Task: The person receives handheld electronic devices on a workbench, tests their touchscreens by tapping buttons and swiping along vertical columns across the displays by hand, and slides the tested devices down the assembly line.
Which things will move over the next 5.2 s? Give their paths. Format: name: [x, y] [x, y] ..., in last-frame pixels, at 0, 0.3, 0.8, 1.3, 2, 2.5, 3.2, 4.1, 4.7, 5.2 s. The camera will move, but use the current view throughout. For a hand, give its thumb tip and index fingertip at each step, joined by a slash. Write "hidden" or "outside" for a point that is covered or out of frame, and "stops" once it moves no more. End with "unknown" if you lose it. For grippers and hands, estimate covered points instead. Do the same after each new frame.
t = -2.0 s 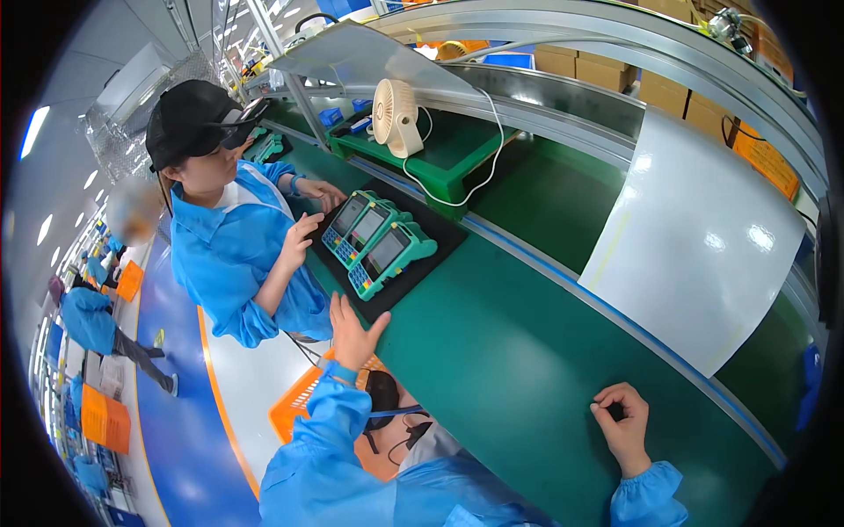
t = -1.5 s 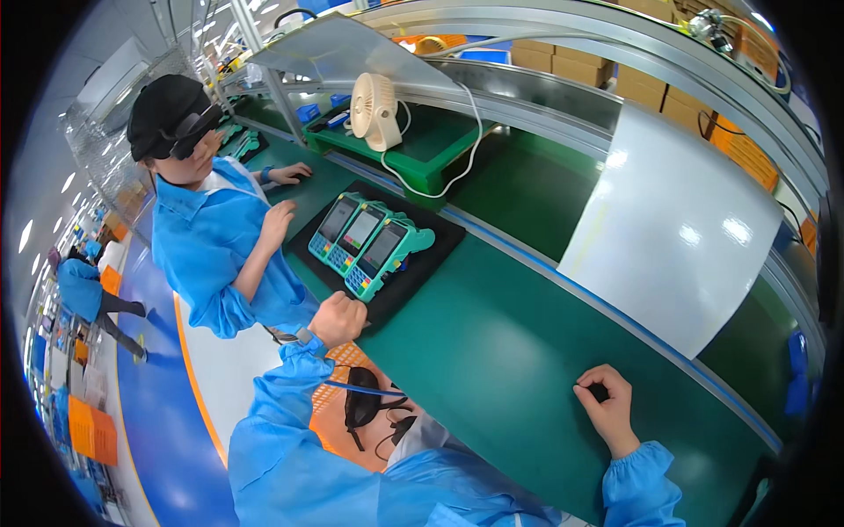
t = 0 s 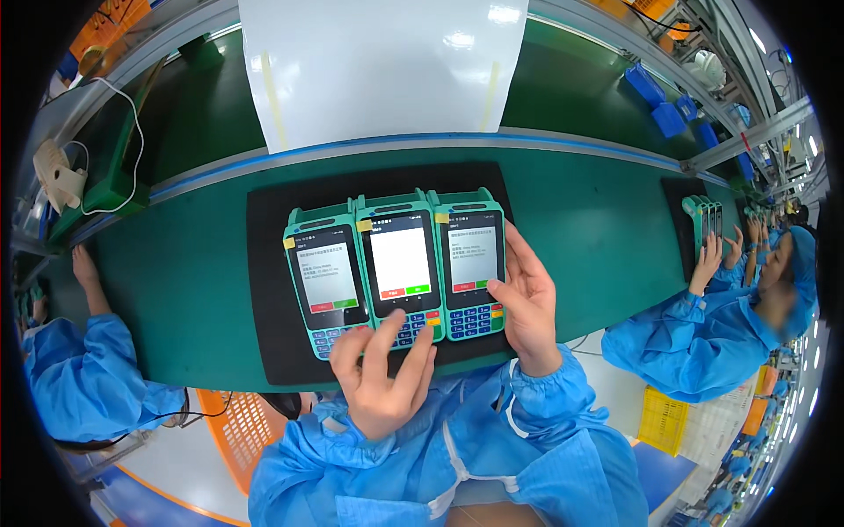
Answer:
left hand: [417, 352]/[424, 336] [410, 317]/[411, 297] [356, 329]/[349, 304] [373, 345]/[283, 289] [378, 332]/[382, 312] [343, 326]/[344, 305] [422, 251]/[422, 226] [383, 321]/[382, 300] [412, 315]/[424, 291] [410, 242]/[414, 214]
right hand: [490, 286]/[500, 222] [492, 280]/[502, 225] [501, 274]/[506, 226] [493, 280]/[497, 230] [495, 299]/[484, 281] [440, 308]/[424, 287] [469, 242]/[452, 221] [503, 304]/[489, 285] [465, 306]/[450, 287] [463, 242]/[446, 221]

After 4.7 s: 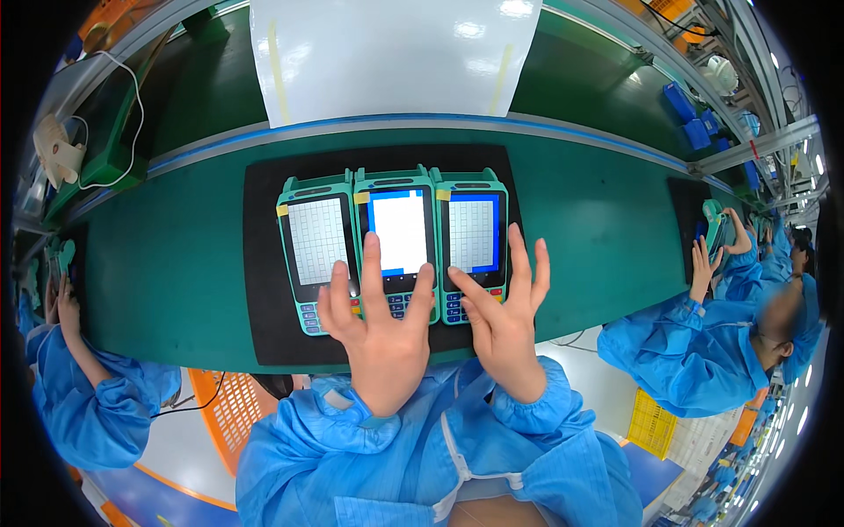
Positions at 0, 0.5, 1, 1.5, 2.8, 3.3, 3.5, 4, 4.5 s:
black foam mat: [384, 252] [384, 252] [384, 252] [384, 252] [384, 252] [384, 252] [384, 252] [384, 252] [403, 252]
green payment terminal: [320, 254] [320, 254] [320, 254] [320, 254] [320, 254] [320, 254] [320, 254] [320, 254] [355, 248]
green payment terminal: [398, 248] [398, 248] [398, 248] [398, 248] [398, 248] [398, 248] [398, 248] [398, 248] [430, 241]
green payment terminal: [472, 248] [472, 248] [472, 248] [472, 248] [472, 248] [472, 248] [472, 248] [472, 248] [500, 240]
left hand: [410, 307]/[423, 281] [410, 226]/[416, 196] [398, 262]/[405, 238] [405, 306]/[409, 283] [374, 261]/[381, 235] [402, 273]/[413, 247] [397, 271]/[410, 245] [255, 283]/[244, 257] [299, 279]/[272, 257]
right hand: [468, 301]/[452, 278] [468, 231]/[450, 206] [480, 266]/[463, 246] [489, 298]/[469, 279] [499, 257]/[481, 238] [484, 267]/[467, 245] [475, 267]/[457, 243] [454, 240]/[438, 214] [533, 224]/[515, 199]

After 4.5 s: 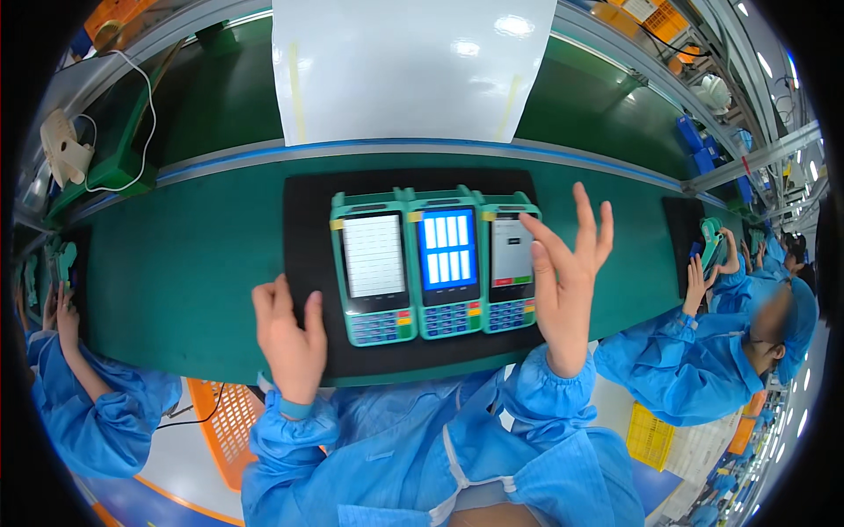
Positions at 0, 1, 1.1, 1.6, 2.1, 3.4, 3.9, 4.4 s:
black foam mat: [415, 273] [518, 264] stops
green payment terminal: [373, 269] [508, 257] stops
green payment terminal: [446, 263] [562, 253] stops
green payment terminal: [510, 262] [600, 255] stops
left hand: [313, 297]/[287, 274] [439, 302]/[413, 265] stops
right hand: [540, 247]/[524, 224] [543, 232]/[527, 216] [544, 235]/[527, 218] [539, 300]/[528, 284] [510, 282]/[491, 267] [526, 300]/[512, 284] [529, 276]/[516, 258] [521, 275]/[511, 256]

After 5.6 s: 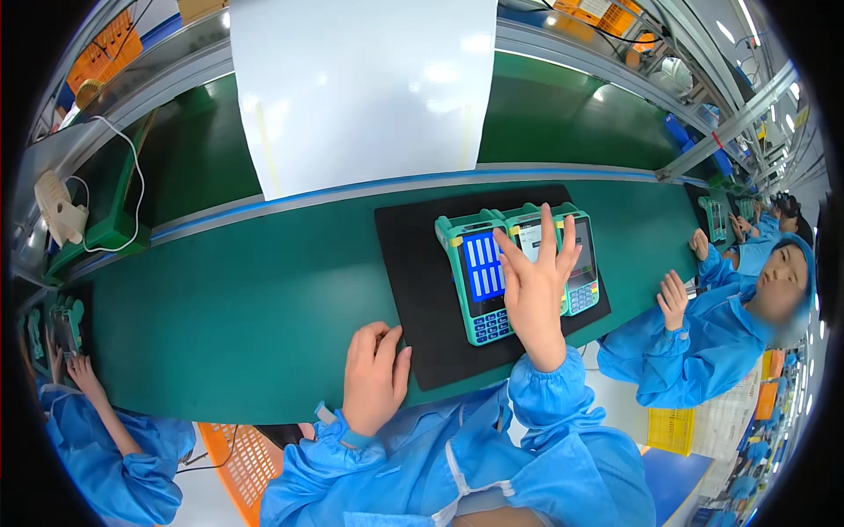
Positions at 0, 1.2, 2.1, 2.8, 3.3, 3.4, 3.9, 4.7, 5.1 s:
black foam mat: [492, 279] [559, 231] [673, 248] stops
green payment terminal: [480, 277] [562, 234] [672, 246] stops
green payment terminal: [535, 265] [591, 232] [682, 244] stops
green payment terminal: [576, 260] [616, 228] [690, 242] stops
black foam mat: [69, 329] [69, 329] [112, 336] [235, 348] [427, 319] [427, 319] [449, 313] stops
green payment terminal: hidden [53, 348] [77, 340] [178, 370] [386, 320] [385, 319] [385, 324] [370, 334] [370, 334]
green payment terminal: hidden [60, 344] [92, 338] [214, 355] [455, 307] [454, 307] [448, 313] [440, 318] [440, 318]
green payment terminal: hidden [69, 339] [111, 335] [261, 332] [513, 296] [513, 296] [502, 304] stops
left hand: [403, 353]/[397, 331] [180, 374]/[163, 372] [151, 365]/[125, 385] [331, 380]/[328, 373] [540, 347]/[536, 344] [546, 362]/[538, 354] [364, 370]/[338, 335] [458, 362]/[460, 344] [402, 374]/[396, 356]
right hand: [507, 260]/[499, 241] [517, 259]/[500, 231] [463, 230]/[447, 219] [469, 246]/[455, 233] [551, 231]/[517, 226] [561, 258]/[532, 244] [527, 293]/[512, 268] [519, 322]/[518, 273] [526, 312]/[523, 269]

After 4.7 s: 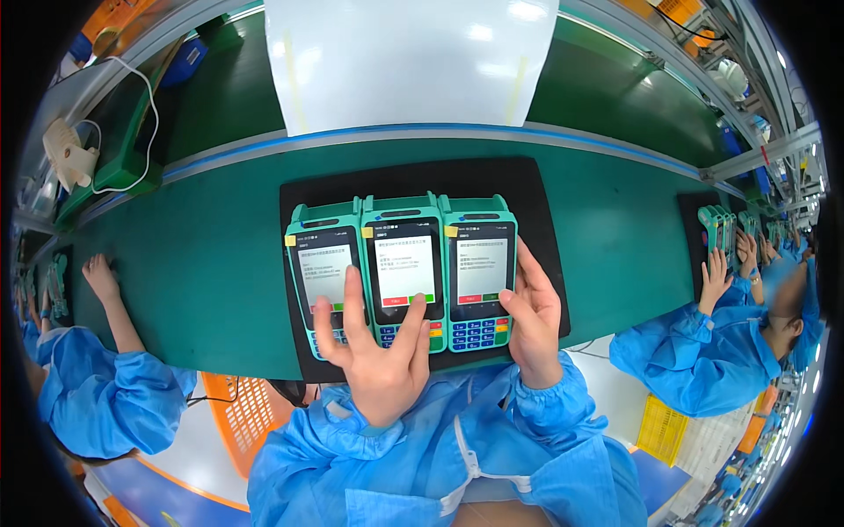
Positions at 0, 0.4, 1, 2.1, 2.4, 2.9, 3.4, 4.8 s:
left hand: [412, 328]/[416, 307] [344, 328]/[340, 307] [411, 330]/[413, 307] [404, 327]/[403, 307] [344, 330]/[341, 309] [405, 267]/[403, 238] [356, 265]/[358, 237] [406, 267]/[410, 241]
right hand: [499, 295]/[510, 235] [508, 284]/[517, 232] [518, 299]/[515, 264] unknown

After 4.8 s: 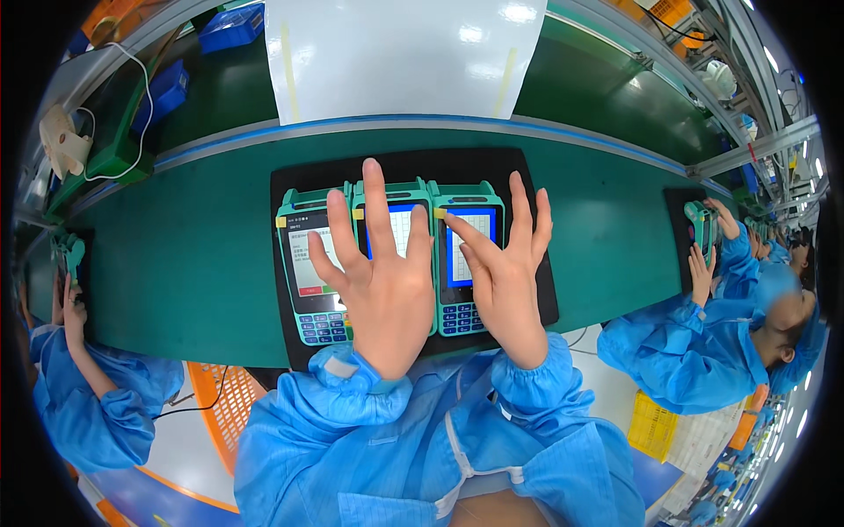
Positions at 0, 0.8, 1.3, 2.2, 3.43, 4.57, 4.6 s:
black foam mat: [411, 253] [411, 253] [411, 253] [411, 253] [411, 253] [491, 238] [490, 237]
green payment terminal: [316, 265] [316, 265] [316, 265] [316, 265] [316, 265] [446, 241] [446, 240]
green payment terminal: [396, 260] [396, 260] [396, 260] [396, 260] [396, 260] [514, 233] [513, 232]
green payment terminal: [468, 260] [468, 260] [468, 260] [468, 260] [468, 260] [566, 235] [566, 234]
left hand: [411, 248]/[414, 223] [398, 258]/[400, 234] [385, 259]/[389, 235] [377, 247]/[379, 224] [273, 283]/[260, 257] [403, 282]/[382, 237] [405, 282]/[382, 237]
right hand: [467, 251]/[447, 227] [481, 254]/[457, 235] [484, 250]/[462, 229] [497, 243]/[478, 226] [522, 272]/[504, 254] [485, 254]/[464, 233] [483, 248]/[461, 227]

